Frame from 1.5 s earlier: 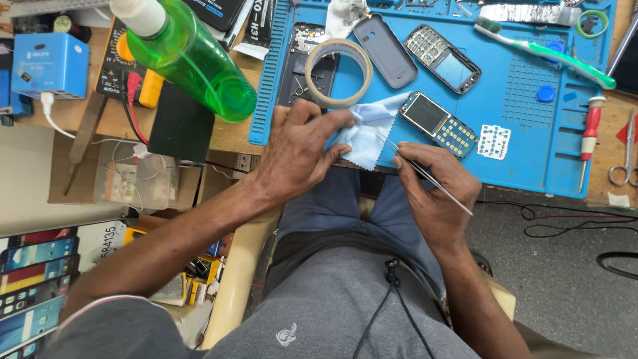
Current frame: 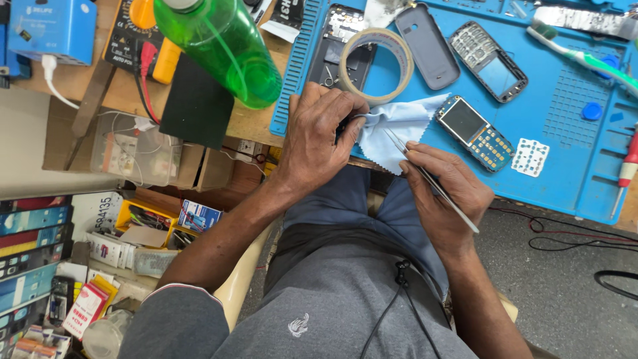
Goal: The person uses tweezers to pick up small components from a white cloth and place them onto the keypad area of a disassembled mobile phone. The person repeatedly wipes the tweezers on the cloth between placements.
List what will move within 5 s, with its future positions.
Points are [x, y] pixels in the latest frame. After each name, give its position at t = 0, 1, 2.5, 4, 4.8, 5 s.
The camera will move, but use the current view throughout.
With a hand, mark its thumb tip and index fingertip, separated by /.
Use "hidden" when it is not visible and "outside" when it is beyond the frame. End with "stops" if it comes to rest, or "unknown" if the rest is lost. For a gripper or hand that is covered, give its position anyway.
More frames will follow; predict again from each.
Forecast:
metal tweezers: [434, 182] [406, 185] [407, 183] [600, 209] stops
left hand: [363, 121]/[363, 113] [357, 125]/[356, 110] [355, 124]/[354, 111] [451, 166]/[463, 140] [469, 166]/[500, 148] [469, 165]/[499, 148]
right hand: [402, 163]/[412, 153] [378, 170]/[385, 160] [380, 167]/[387, 157] [570, 181]/[583, 175] [562, 176]/[573, 170] [561, 177]/[572, 170]

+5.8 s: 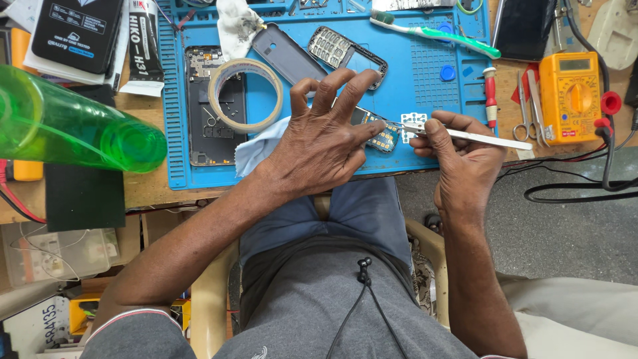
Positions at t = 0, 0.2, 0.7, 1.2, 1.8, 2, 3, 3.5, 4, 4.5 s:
metal tweezers: [460, 135] [471, 140] [458, 152] [456, 151] [456, 150] [456, 151] [454, 150] [469, 146] [516, 89] [491, 93]
left hand: [357, 147]/[376, 123] [353, 143]/[369, 121] [333, 131]/[352, 111] [333, 132]/[353, 112] [352, 144]/[370, 122] [354, 145]/[371, 121] [355, 144]/[371, 123] [347, 125]/[362, 97] [271, 134]/[269, 102] [299, 140]/[298, 117]
right hand: [430, 122]/[435, 115] [436, 124]/[441, 117] [425, 137]/[434, 130] [424, 137]/[431, 130] [424, 137]/[431, 130] [424, 137]/[432, 131] [421, 137]/[429, 130] [443, 130]/[456, 119] [477, 87]/[489, 84] [455, 106]/[481, 94]

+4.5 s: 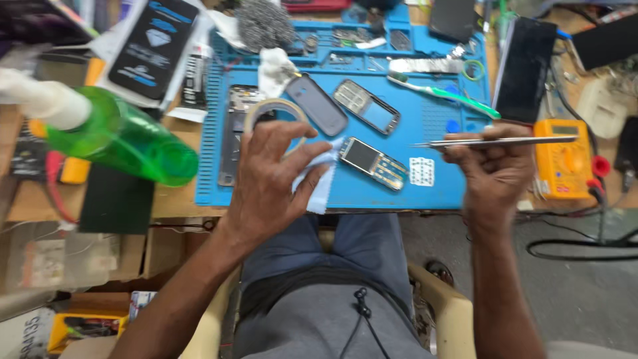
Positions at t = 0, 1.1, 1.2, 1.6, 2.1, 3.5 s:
metal tweezers: [494, 142] [460, 161] stops
left hand: [320, 168]/[322, 148] [327, 177]/[322, 151] stops
right hand: [462, 149]/[485, 141] [415, 157]/[424, 151] stops

